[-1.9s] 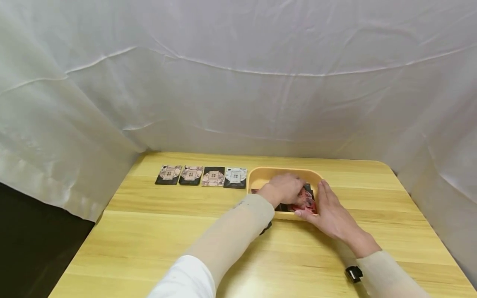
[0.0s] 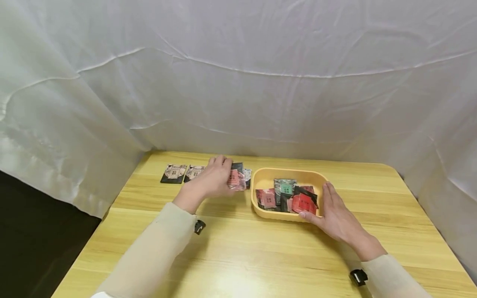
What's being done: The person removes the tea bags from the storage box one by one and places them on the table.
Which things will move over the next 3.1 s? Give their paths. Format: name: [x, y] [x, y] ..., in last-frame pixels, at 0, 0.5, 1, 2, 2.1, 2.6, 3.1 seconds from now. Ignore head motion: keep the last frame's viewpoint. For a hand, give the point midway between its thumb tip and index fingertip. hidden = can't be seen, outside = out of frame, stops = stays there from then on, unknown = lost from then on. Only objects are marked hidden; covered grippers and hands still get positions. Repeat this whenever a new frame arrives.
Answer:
dusky red and black tea bag: [236, 177] [236, 199] [238, 203] [241, 203] [241, 203] [240, 202] [238, 205]
left hand: [236, 177] [236, 197] [238, 202] [241, 202] [241, 202] [241, 201] [249, 186]

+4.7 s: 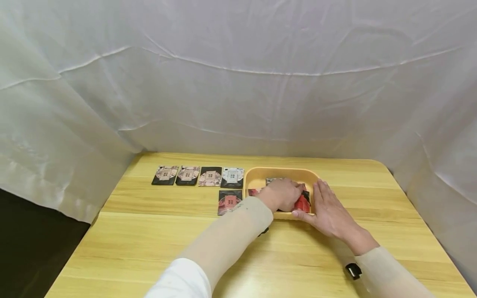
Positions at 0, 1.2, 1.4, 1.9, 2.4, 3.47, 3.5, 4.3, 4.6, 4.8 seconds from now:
bright red tea bag: [301, 202] [272, 197] stops
left hand: [303, 198] [273, 192] [272, 191] [271, 190] [272, 190] [272, 192] stops

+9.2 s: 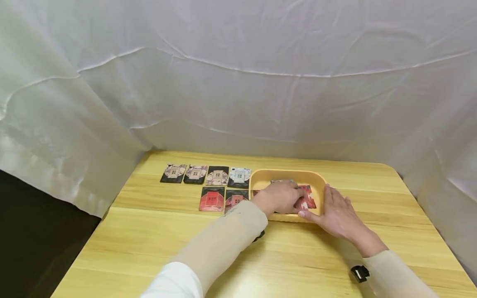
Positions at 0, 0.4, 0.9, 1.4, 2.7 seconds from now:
pink and black tea bag: [300, 203] [296, 203] [293, 199] [291, 197] [273, 182]
left hand: [303, 204] [297, 199] [289, 197] [285, 195] [268, 184]

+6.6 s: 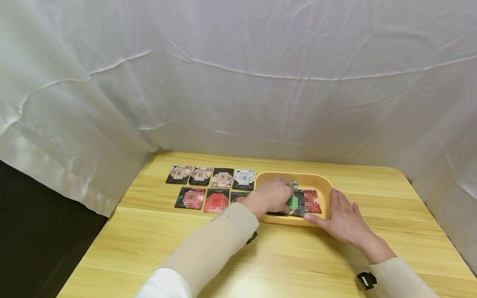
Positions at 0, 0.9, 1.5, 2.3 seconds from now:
green and black tea bag: [294, 203] [291, 200] [293, 193] [268, 184]
left hand: [292, 203] [292, 198] [291, 194] [267, 187]

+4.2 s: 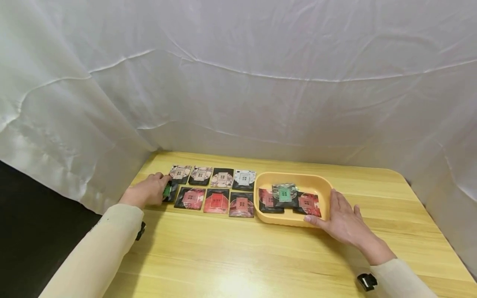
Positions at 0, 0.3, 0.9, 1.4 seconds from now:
left hand: [168, 187] [169, 187] [175, 181] [233, 174]

